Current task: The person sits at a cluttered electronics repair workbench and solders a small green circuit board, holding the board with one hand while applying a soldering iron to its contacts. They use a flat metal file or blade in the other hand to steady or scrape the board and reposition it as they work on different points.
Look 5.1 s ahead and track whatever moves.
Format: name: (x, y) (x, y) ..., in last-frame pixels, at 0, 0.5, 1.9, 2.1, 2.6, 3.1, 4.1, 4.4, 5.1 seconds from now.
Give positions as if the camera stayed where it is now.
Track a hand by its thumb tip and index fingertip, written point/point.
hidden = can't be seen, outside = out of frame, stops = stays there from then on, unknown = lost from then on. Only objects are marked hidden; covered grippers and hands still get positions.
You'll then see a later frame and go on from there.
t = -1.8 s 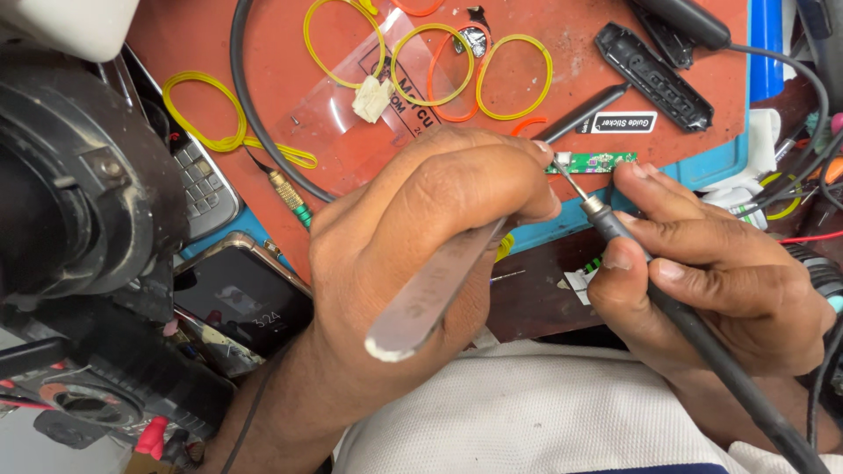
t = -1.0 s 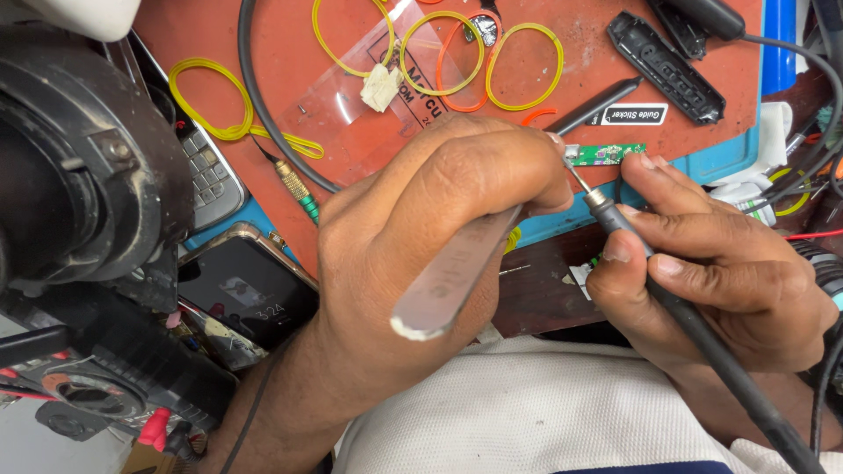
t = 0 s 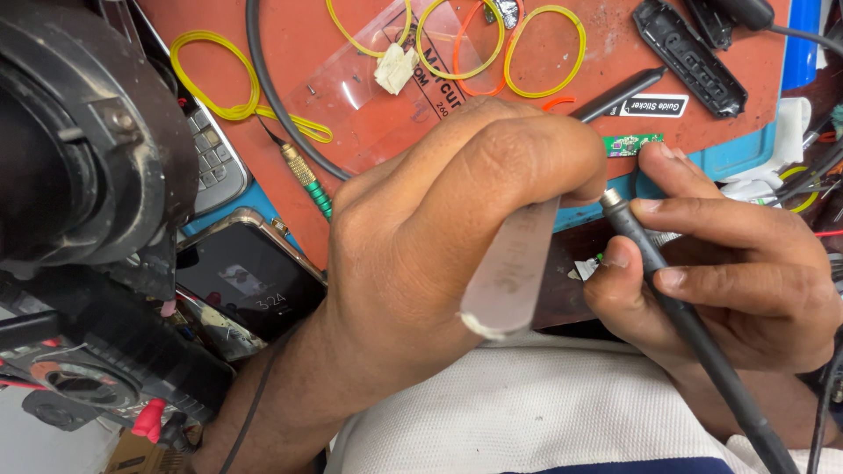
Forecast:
flat metal tweezers: (519, 257) (520, 255) (572, 280) (585, 287) (595, 287) (612, 294) (647, 308) (653, 315) (669, 357)
black soldering iron: (688, 325) (681, 324) (682, 325) (691, 325) (687, 327) (698, 331) (769, 452) (715, 289) (781, 339)
small green circuit board: (626, 145) (626, 145) (635, 140) (639, 138) (644, 136) (650, 136) hidden hidden (624, 146)
left hand: (547, 192)/(556, 184) (551, 195)/(561, 182) (557, 214)/(565, 182) (559, 216)/(568, 179) (565, 218)/(574, 175) (564, 223)/(580, 173) (574, 229)/(591, 167) (578, 232)/(595, 170) (578, 258)/(595, 186)
right hand: (608, 245)/(683, 258) (600, 246)/(670, 252) (607, 244)/(681, 257) (619, 242)/(699, 256) (624, 274)/(675, 261) (640, 264)/(689, 264) (639, 267)/(670, 192) (670, 288)/(714, 241) (676, 291)/(708, 250)

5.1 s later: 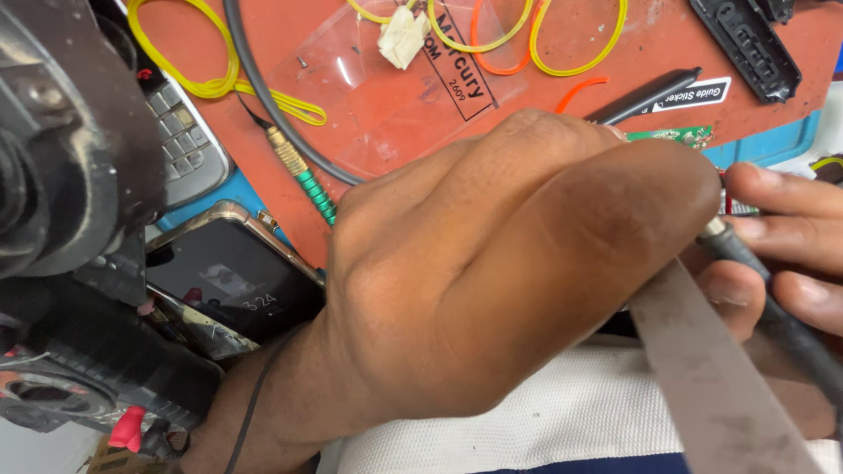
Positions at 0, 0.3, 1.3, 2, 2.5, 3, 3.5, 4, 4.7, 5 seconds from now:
flat metal tweezers: (711, 375) (721, 367) (766, 376) (689, 384) (712, 381) (737, 376) (757, 378) (762, 378) (775, 366) (775, 365)
black soldering iron: (797, 340) (747, 326) hidden (742, 358) (745, 359) hidden hidden hidden hidden hidden
left hand: (604, 259)/(633, 182) (597, 264)/(626, 182) (617, 271)/(643, 186) (577, 268)/(611, 179) (591, 244)/(585, 166) (579, 254)/(599, 172) (597, 244)/(623, 170) (597, 238)/(618, 174) (605, 231)/(632, 177) (603, 226)/(631, 171)
right hand: (686, 287)/(724, 245) (724, 281)/(679, 231) (716, 293)/(664, 264) (698, 255)/(654, 234) (693, 254)/(654, 234) (700, 262)/(657, 240) (710, 271)/(664, 257) (707, 282)/(664, 267) (713, 293)/(674, 276) (715, 294)/(678, 277)

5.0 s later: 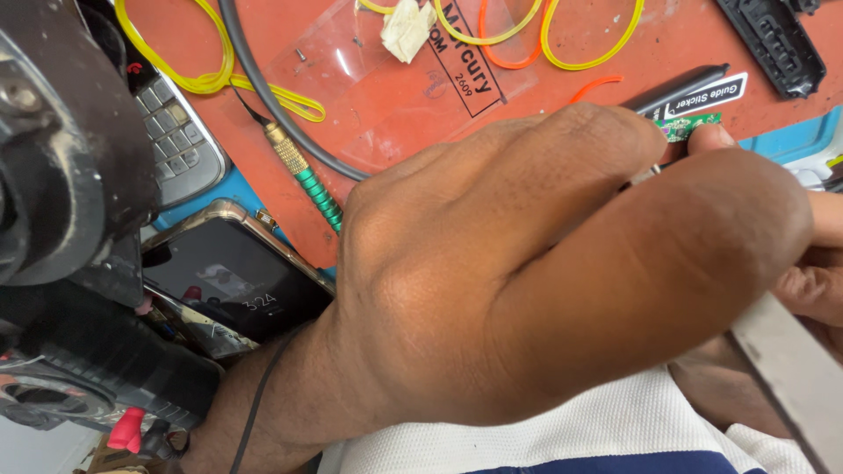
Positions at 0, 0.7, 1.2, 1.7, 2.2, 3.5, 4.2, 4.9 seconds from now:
flat metal tweezers: (794, 375) (533, 371) (381, 363) (439, 357) (389, 344) (494, 375) (628, 366) (747, 387)
small green circuit board: (678, 128) (642, 131) (633, 134) (635, 134) (634, 135) (637, 135) (675, 125) (671, 133)
left hand: (613, 227)/(645, 171) (551, 217)/(563, 166) (536, 205)/(531, 165) (540, 224)/(555, 198) (524, 216)/(527, 191) (586, 245)/(603, 208) (719, 167)/(724, 58) (635, 275)/(649, 202)
right hand: (721, 292)/(684, 275) (668, 241)/(744, 250) (670, 240)/(744, 247) (678, 235)/(743, 250) (675, 232)/(745, 246) (673, 235)/(755, 246) (662, 247)/(697, 252) (717, 281)/(685, 245)

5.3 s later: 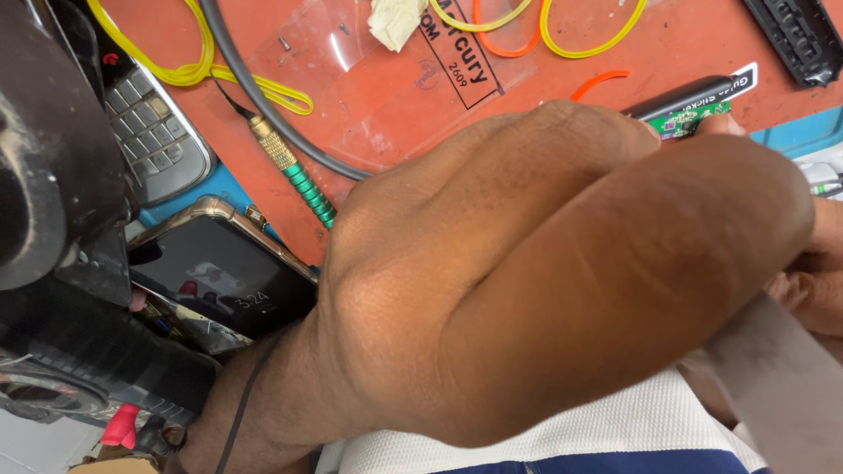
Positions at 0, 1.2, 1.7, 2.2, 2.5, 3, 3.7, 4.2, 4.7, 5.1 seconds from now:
flat metal tweezers: (784, 384) (794, 394) (796, 393) (805, 390) (704, 392) (361, 181) (424, 188) (445, 203) (454, 229) (426, 214)
black soldering iron: hidden hidden hidden hidden (763, 358) (694, 345) (701, 339) (710, 344) stops
small green circuit board: (684, 122) (689, 123) (690, 125) (691, 125) (669, 120) (596, 115) (595, 110) (607, 111) stops
left hand: (652, 294)/(683, 211) (643, 297)/(661, 217) (702, 297)/(724, 191) (651, 294)/(667, 211) (614, 250)/(634, 201) (520, 174)/(486, 128) (521, 167)/(536, 98) (510, 161)/(559, 149) (528, 184)/(583, 185) (514, 168)/(564, 158)
right hand: (736, 263)/(713, 236) (737, 273)/(723, 246) (746, 275)/(735, 246) (750, 280)/(739, 249) (716, 248)/(729, 208) (592, 200)/(664, 227) (598, 186)/(662, 214) (604, 190)/(670, 213) (607, 195)/(677, 216) (605, 191)/(676, 218)

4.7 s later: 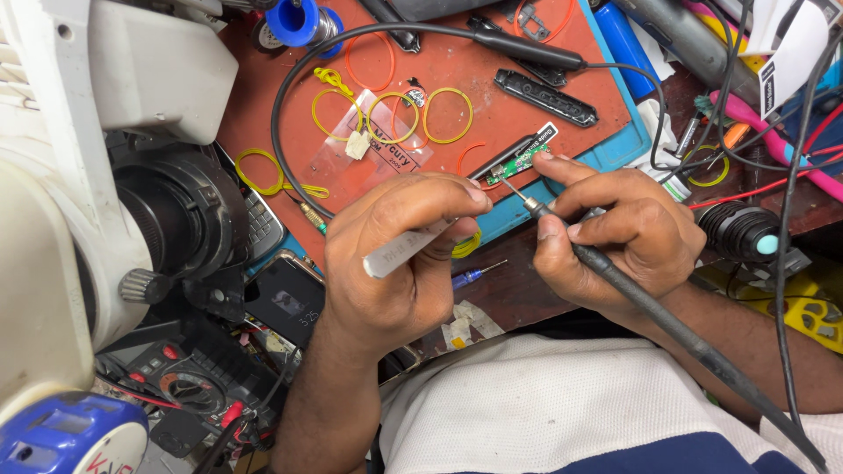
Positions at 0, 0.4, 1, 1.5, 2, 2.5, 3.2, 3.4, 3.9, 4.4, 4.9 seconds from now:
flat metal tweezers: (414, 242) (400, 239) (408, 244) (399, 230) (486, 227) (507, 243) (536, 241) (539, 245) (548, 242) (554, 241) (561, 241)
black soldering iron: (651, 309) (651, 310) (650, 311) (662, 313) (669, 309) (669, 307) (684, 310) (687, 312) (695, 320) (685, 331) (662, 321)
small green circuit board: (519, 163) (518, 164) (519, 164) (524, 164) (543, 161) (553, 161) (561, 156) (563, 156) (569, 153) stops
left hand: (464, 213)/(465, 199) (457, 207)/(460, 189) (465, 212)/(463, 201) (468, 192)/(457, 188) (486, 200)/(486, 193) (495, 212)/(487, 195) (499, 225)/(496, 192) (494, 229)/(494, 195) (499, 227)/(495, 190) (506, 228)/(497, 187) (508, 226)/(500, 190)
right hand: (539, 215)/(588, 218) (538, 213)/(588, 219) (539, 212)/(590, 219) (546, 214)/(597, 218) (564, 221)/(613, 219) (571, 229)/(617, 225) (576, 248)/(622, 226) (582, 247)/(620, 229) (575, 256)/(629, 230) (578, 261)/(637, 233) (563, 247)/(618, 223)

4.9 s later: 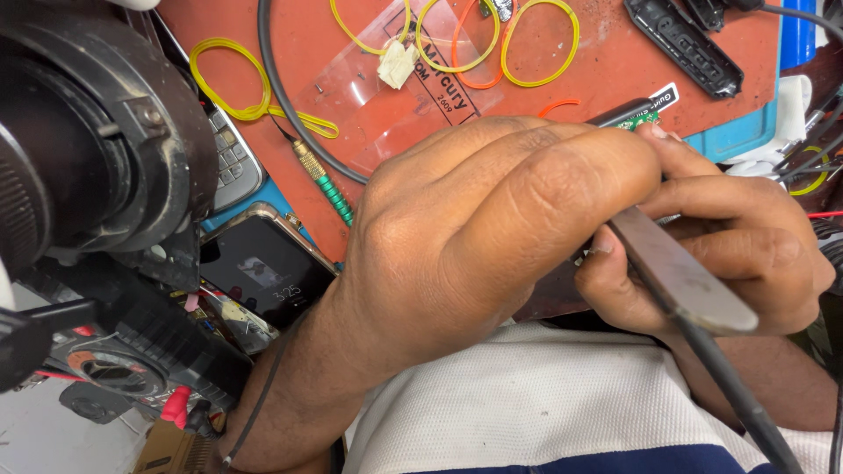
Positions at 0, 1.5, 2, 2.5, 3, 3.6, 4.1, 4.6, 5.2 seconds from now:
flat metal tweezers: (669, 263) (678, 262) (684, 261) (691, 264) (696, 263) (643, 263) (467, 226) (465, 176) (477, 189)
small green circuit board: (634, 122) (636, 120) (639, 120) (638, 122) (639, 120) (633, 124) (617, 131) stops
left hand: (578, 222)/(602, 179) (588, 208)/(602, 175) (588, 201)/(603, 172) (588, 198)/(601, 174) (587, 195)/(600, 176) (582, 191)/(585, 171) (556, 184)/(548, 161) (564, 171)/(531, 168) (570, 173)/(541, 174)
right hand: (591, 236)/(677, 225) (597, 228)/(681, 227) (608, 239)/(690, 234) (604, 241)/(685, 230) (606, 247)/(683, 238) (595, 259)/(675, 239) (610, 234)/(676, 241) stops

